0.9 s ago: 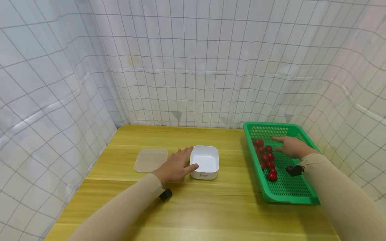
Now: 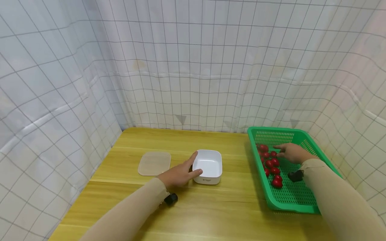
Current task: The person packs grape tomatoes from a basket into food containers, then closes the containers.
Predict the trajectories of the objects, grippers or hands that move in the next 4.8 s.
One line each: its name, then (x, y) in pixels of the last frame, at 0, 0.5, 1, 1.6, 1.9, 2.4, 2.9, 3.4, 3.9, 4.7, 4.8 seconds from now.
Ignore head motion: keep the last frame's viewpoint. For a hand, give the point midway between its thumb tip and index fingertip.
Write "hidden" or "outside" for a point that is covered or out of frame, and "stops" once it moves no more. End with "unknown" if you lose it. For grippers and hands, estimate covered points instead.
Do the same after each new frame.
red grape tomato: (274, 155) (274, 155) (273, 154) (274, 153) (275, 149) (275, 142) (267, 134) (246, 134) (226, 140) (207, 152) (206, 153)
right hand: (269, 152) (268, 155) (267, 155) (267, 153) (267, 151) (267, 142) (259, 133) (238, 134) (219, 141) (202, 154) (201, 154)

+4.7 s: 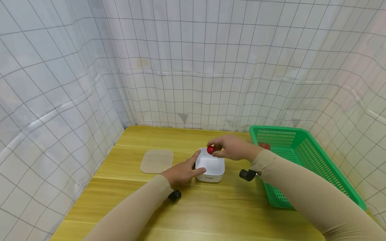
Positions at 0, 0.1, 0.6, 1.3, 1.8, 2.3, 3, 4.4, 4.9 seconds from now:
red grape tomato: (210, 150) (210, 151) (208, 152) (202, 164) stops
right hand: (204, 152) (203, 152) (202, 153) (205, 149) (234, 132) (258, 135) (270, 152) (269, 161) (269, 160)

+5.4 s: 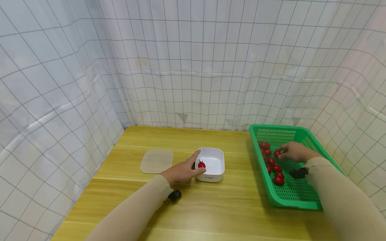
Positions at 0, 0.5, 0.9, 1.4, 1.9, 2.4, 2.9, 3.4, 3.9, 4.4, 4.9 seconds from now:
red grape tomato: (277, 154) (277, 146) (276, 140) (263, 134) (246, 135) (229, 140) (217, 146) (213, 148) (203, 162) stops
right hand: (271, 155) (271, 146) (269, 139) (255, 134) (239, 134) (222, 141) (211, 148) (208, 151) (206, 152) (212, 145) (238, 136)

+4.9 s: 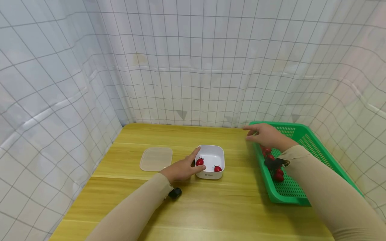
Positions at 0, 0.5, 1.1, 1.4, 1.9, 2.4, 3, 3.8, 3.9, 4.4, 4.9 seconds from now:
red grape tomato: (276, 166) (276, 166) (276, 166) (276, 166) (278, 167) (278, 167) (278, 167) (281, 160) (282, 157) (277, 143) (261, 137)
right hand: (237, 133) (259, 140) (268, 162) (270, 166) (272, 168) (273, 168) (273, 168) (275, 161) (275, 158) (269, 144) (254, 139)

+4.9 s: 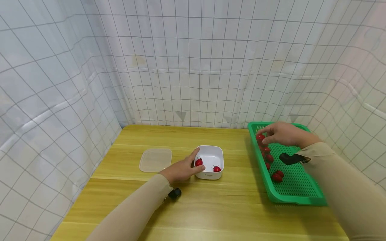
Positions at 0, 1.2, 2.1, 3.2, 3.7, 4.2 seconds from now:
red grape tomato: (260, 137) (220, 144) (215, 147) (217, 160) stops
right hand: (252, 139) (213, 146) (208, 149) (216, 145) (248, 145) (268, 165)

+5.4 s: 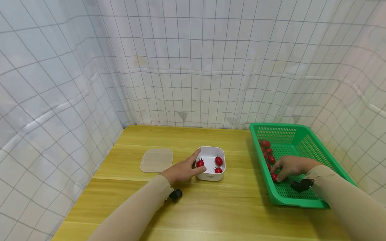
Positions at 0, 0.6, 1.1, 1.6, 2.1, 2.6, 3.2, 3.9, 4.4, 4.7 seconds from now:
red grape tomato: (274, 177) (275, 178) (275, 178) (275, 176) (278, 167) (277, 159) (270, 150) (248, 142) (230, 144) (223, 146)
right hand: (268, 177) (269, 178) (269, 178) (270, 177) (271, 169) (270, 160) (261, 150) (241, 144) (224, 146) (217, 148)

